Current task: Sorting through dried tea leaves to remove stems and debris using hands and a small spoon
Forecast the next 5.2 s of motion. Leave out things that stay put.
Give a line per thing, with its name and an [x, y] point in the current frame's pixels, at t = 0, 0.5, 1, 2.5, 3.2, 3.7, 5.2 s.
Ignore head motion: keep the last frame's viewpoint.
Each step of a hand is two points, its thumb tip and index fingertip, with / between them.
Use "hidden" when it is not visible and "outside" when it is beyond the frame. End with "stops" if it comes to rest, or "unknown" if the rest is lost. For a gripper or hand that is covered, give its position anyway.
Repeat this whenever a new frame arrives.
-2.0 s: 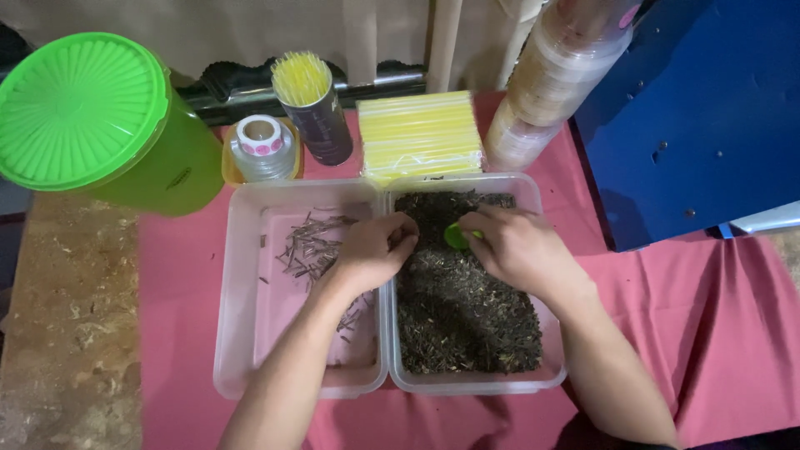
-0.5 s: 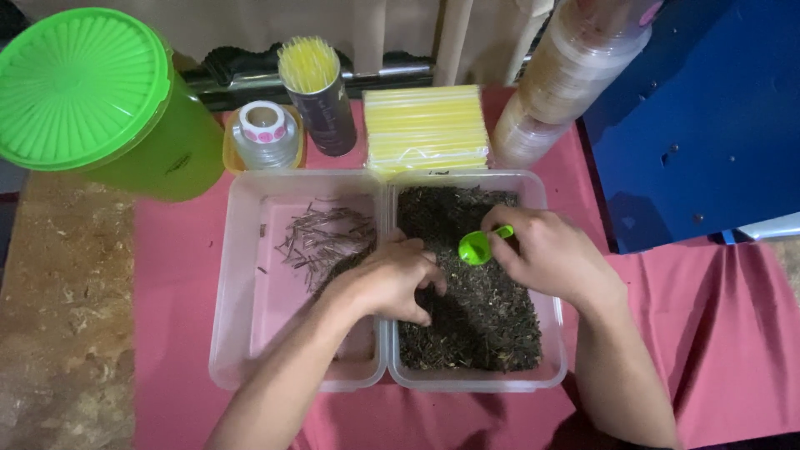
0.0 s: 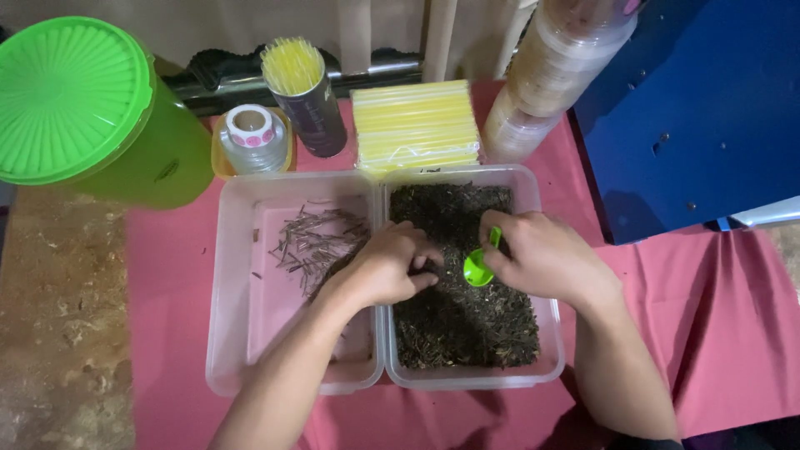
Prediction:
small green plastic spoon: [480, 264] [470, 265] [470, 247] [439, 257] [464, 235] [440, 257] [477, 229]
left hand: [435, 281]/[434, 269] [434, 270]/[434, 263] [439, 255]/[438, 256] [416, 233]/[433, 226] [434, 251]/[431, 253] [424, 237]/[431, 236] [422, 236]/[432, 234]
right hand: [482, 253]/[489, 245] [471, 254]/[474, 244] [481, 238]/[480, 230] [447, 246]/[440, 248] [475, 228]/[469, 222] [446, 247]/[443, 251] [490, 223]/[480, 219]

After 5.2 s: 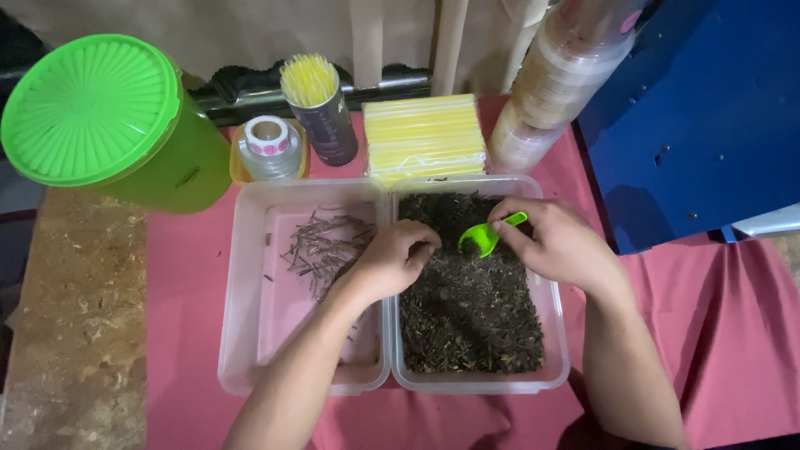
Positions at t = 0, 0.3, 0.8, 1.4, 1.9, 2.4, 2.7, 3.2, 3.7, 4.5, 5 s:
small green plastic spoon: [485, 236] [493, 236] [487, 238] [481, 236] [461, 245] [450, 261] [453, 227] [421, 247] [430, 221] [480, 243] [468, 217]
left hand: [432, 243]/[441, 241] [438, 257]/[441, 253] [441, 274]/[436, 277] [435, 239]/[443, 232] [360, 264]/[363, 256] [414, 246]/[411, 241] [399, 239]/[396, 222] [397, 243]/[396, 225] [396, 243]/[396, 219] [395, 245]/[398, 223] [399, 236]/[406, 223]
right hand: [498, 230]/[488, 226] [503, 226]/[500, 227] [499, 234]/[489, 221] [498, 235]/[488, 220] [475, 240]/[467, 225] [461, 257]/[450, 242] [472, 231]/[460, 218] [441, 261]/[427, 253] [444, 224]/[430, 216] [494, 240]/[482, 245] [483, 216]/[470, 212]

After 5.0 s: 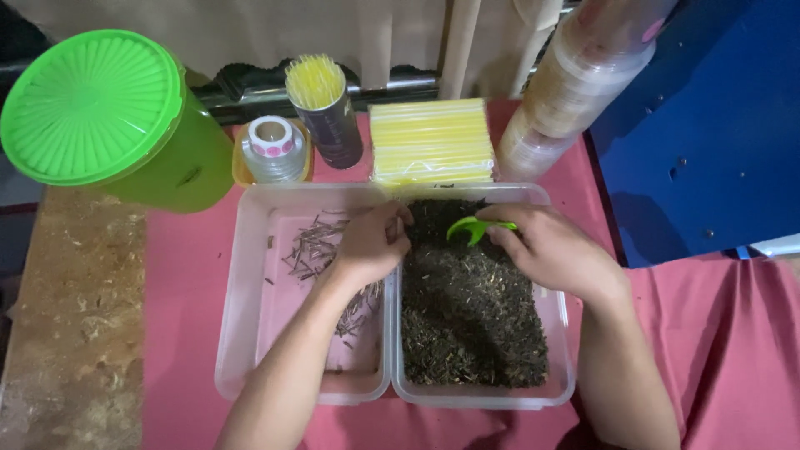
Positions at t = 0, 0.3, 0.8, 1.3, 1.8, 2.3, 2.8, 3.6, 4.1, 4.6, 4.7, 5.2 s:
small green plastic spoon: [474, 226] [439, 195] [434, 245] [482, 284] [492, 236] [433, 247] [466, 251] [463, 250] [476, 253] [477, 275] [481, 270] [454, 264]
left hand: [402, 243]/[409, 229] [405, 244]/[407, 228] [406, 242]/[410, 234] [400, 235]/[402, 229] [403, 242]/[408, 233] [405, 242]/[411, 236] [405, 242]/[407, 237] [446, 257]/[428, 256] [433, 255]/[431, 258] [433, 257]/[431, 256] [433, 253]/[432, 253] [429, 238]/[439, 235]
right hand: [489, 227]/[475, 222] [461, 224]/[450, 205] [453, 251]/[437, 246] [503, 278]/[485, 286] [506, 239]/[500, 230] [456, 246]/[436, 242] [487, 249]/[475, 241] [481, 249]/[465, 240] [493, 247]/[480, 242] [491, 264]/[478, 260] [503, 264]/[488, 262] [470, 258]/[453, 256]

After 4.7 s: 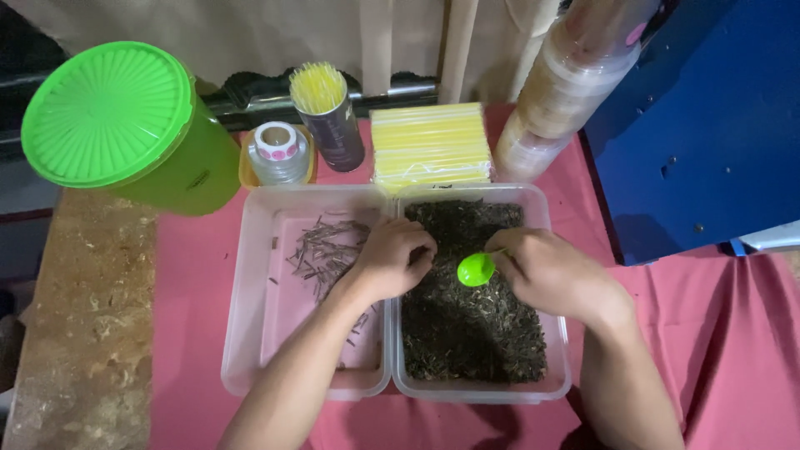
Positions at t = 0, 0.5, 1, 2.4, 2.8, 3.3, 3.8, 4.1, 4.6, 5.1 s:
small green plastic spoon: [479, 266] [452, 260] [456, 236] [501, 242] [496, 240] [486, 233] [490, 230] [498, 232] [514, 252] [484, 279]
left hand: [433, 252]/[432, 252] [429, 236]/[438, 234] [428, 236]/[440, 229] [430, 244]/[435, 247] [425, 275]/[422, 273] [432, 249]/[434, 245] [432, 245]/[433, 243] [400, 249]/[403, 247] [382, 261]/[385, 259] [419, 243]/[407, 246]
right hand: [499, 259]/[485, 258] [468, 255]/[451, 253] [471, 233]/[461, 229] [520, 236]/[509, 238] [515, 236]/[502, 233] [510, 229]/[488, 219] [511, 229]/[494, 224] [521, 231]/[508, 229] [522, 242]/[515, 233] [488, 255]/[491, 270]

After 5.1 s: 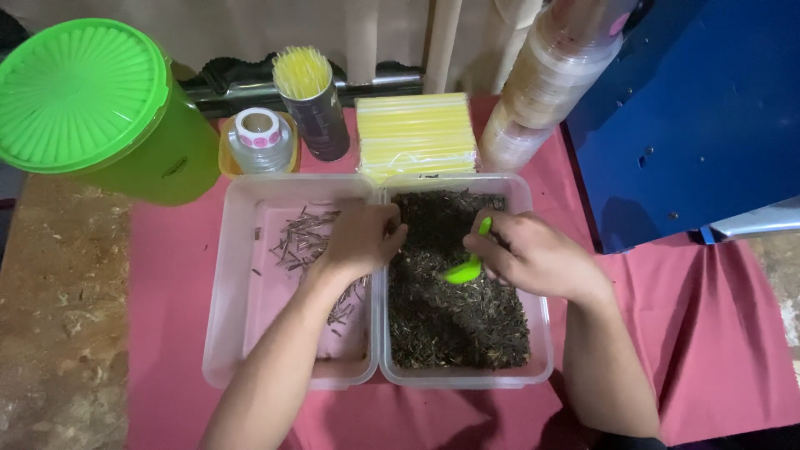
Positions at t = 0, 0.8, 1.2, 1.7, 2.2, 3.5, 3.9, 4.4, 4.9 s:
small green plastic spoon: [470, 264] [465, 265] [458, 257] [499, 244] [472, 220] [466, 227] [443, 225] [442, 203] [428, 211]
left hand: [405, 230]/[393, 234] [404, 222]/[395, 231] [401, 220]/[394, 231] [402, 220]/[396, 229] [402, 220]/[396, 229] [405, 214]/[397, 223] [406, 213]/[396, 225] [406, 222]/[400, 227] [408, 220]/[400, 225]
right hand: [475, 240]/[477, 255] [465, 230]/[466, 253] [451, 228]/[461, 243] [496, 224]/[510, 227] [484, 220]/[475, 212] [479, 228]/[474, 224] [447, 231]/[438, 231] [455, 221]/[447, 213] [448, 237]/[423, 212]

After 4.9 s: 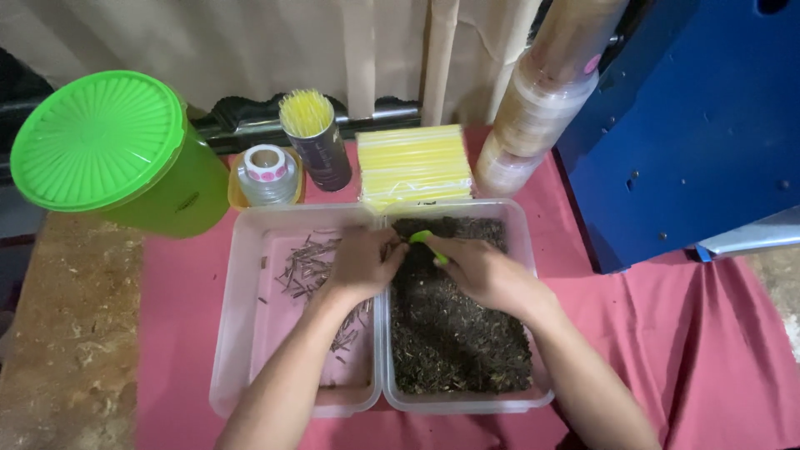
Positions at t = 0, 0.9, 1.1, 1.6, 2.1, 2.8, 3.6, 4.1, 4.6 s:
small green plastic spoon: [425, 240] [440, 260] [417, 322] [436, 304] [479, 247] [482, 268] [484, 313] [459, 305] [477, 290]
right hand: [445, 264]/[421, 241] [450, 257]/[442, 252] [427, 312]/[416, 310] [446, 282]/[437, 266] [493, 242]/[497, 239] [491, 254]/[483, 250] [486, 291]/[484, 304] [446, 294]/[463, 300] [481, 281]/[482, 271]

